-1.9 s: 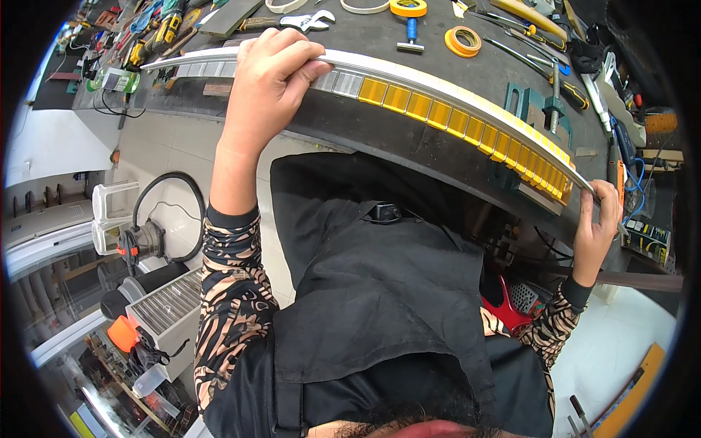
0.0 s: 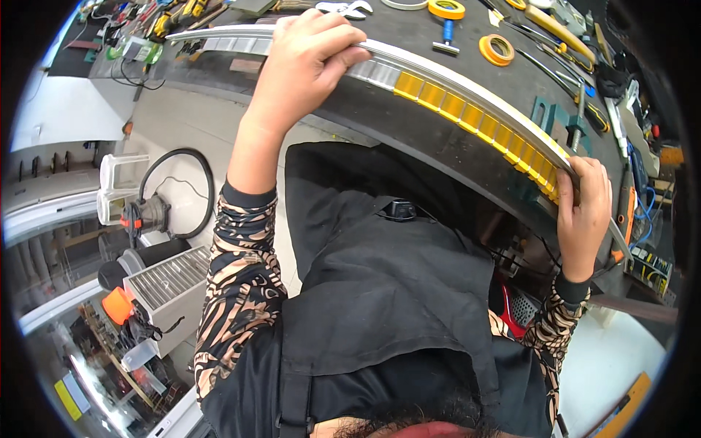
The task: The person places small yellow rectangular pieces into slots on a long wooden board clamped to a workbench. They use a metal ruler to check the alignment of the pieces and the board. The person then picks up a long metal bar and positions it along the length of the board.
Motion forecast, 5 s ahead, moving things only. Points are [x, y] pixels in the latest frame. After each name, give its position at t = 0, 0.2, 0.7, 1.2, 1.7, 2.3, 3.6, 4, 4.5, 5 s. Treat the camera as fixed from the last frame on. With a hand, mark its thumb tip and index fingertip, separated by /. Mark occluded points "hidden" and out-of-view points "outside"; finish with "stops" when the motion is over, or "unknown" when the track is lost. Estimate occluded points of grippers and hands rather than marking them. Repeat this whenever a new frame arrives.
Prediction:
long metal straightedge: [422, 68] [418, 65] [420, 65] [423, 68] [423, 67] [401, 70] [424, 74] [424, 72] [422, 74] [410, 77]
left hand: [363, 53]/[359, 41] [363, 54]/[359, 44] [340, 55]/[330, 39] [225, 16]/[229, 25] [223, 17]/[227, 26] [219, 17]/[223, 27] [221, 17]/[226, 26] [223, 17]/[229, 25] [316, 46]/[314, 27] [333, 53]/[338, 41]
right hand: [564, 171]/[571, 159] [565, 169]/[573, 161] [564, 168]/[571, 158] [564, 170]/[571, 160] [564, 170]/[571, 160] [610, 166]/[603, 159] [554, 163]/[558, 151] [555, 164]/[557, 153] [554, 164]/[556, 150] [592, 168]/[586, 172]

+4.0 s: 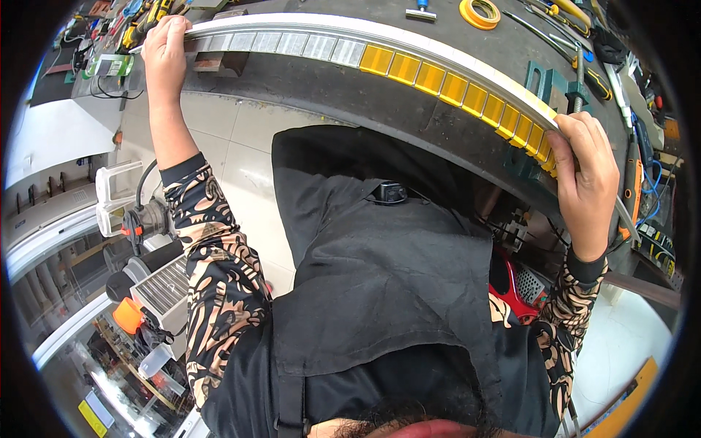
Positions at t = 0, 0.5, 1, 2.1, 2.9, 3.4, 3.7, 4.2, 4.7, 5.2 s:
long metal straightedge: [392, 41] [392, 43] [381, 48] [361, 50] [363, 50] [338, 71] [337, 70] [337, 67] [343, 59] [352, 55]
metal hex key: hidden hidden [589, 149] [586, 148] [596, 159] [595, 174] [596, 177] [592, 176] [591, 168] [584, 164]
left hand: [179, 19]/[188, 26] [270, 31]/[266, 12] [290, 35]/[293, 22] [282, 31]/[278, 22] [283, 30]/[278, 21] [273, 39]/[269, 31] [269, 39]/[265, 32] [268, 38]/[264, 32] [274, 35]/[269, 29] [279, 33]/[275, 26]
right hand: [555, 134]/[557, 121] [553, 134]/[555, 118] [596, 137]/[590, 142] [594, 127]/[590, 142] [607, 138]/[604, 149] [606, 157]/[612, 162] [607, 160]/[614, 167] [603, 169]/[606, 171] [609, 159]/[595, 153] [607, 151]/[590, 134]

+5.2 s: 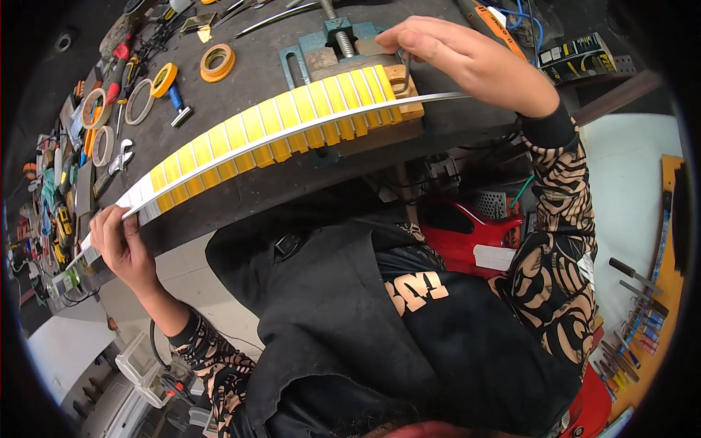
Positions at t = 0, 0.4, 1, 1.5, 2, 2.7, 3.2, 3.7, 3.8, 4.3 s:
long metal straightedge: [181, 180] [184, 164] [166, 170] [172, 168] [171, 171] [173, 168] [173, 168] [198, 159] stops
metal hex key: [406, 79] hidden hidden hidden hidden hidden hidden [413, 58] [422, 63] [421, 63]
left hand: [129, 211]/[124, 208] [126, 208]/[121, 206] [131, 205]/[124, 201] [137, 203]/[129, 199] [93, 231]/[93, 233] [108, 231]/[92, 237] [107, 232]/[91, 235] [100, 241]/[90, 238] stops
right hand: [411, 45]/[392, 46] [403, 70]/[396, 48] [385, 77]/[373, 65] [391, 74]/[383, 66] [387, 76]/[380, 67] [387, 75]/[380, 67] [388, 75]/[378, 65] [423, 54]/[407, 48] [419, 49]/[405, 47] [409, 42]/[405, 54]

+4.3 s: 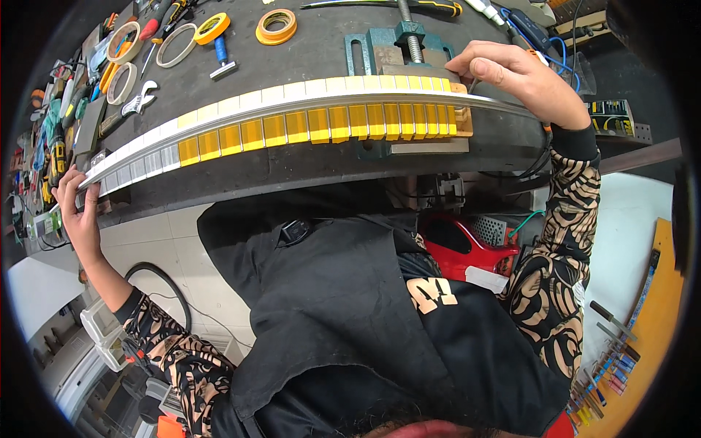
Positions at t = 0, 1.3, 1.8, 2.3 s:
right hand: [470, 65]/[456, 73] [415, 92]/[410, 77] stops

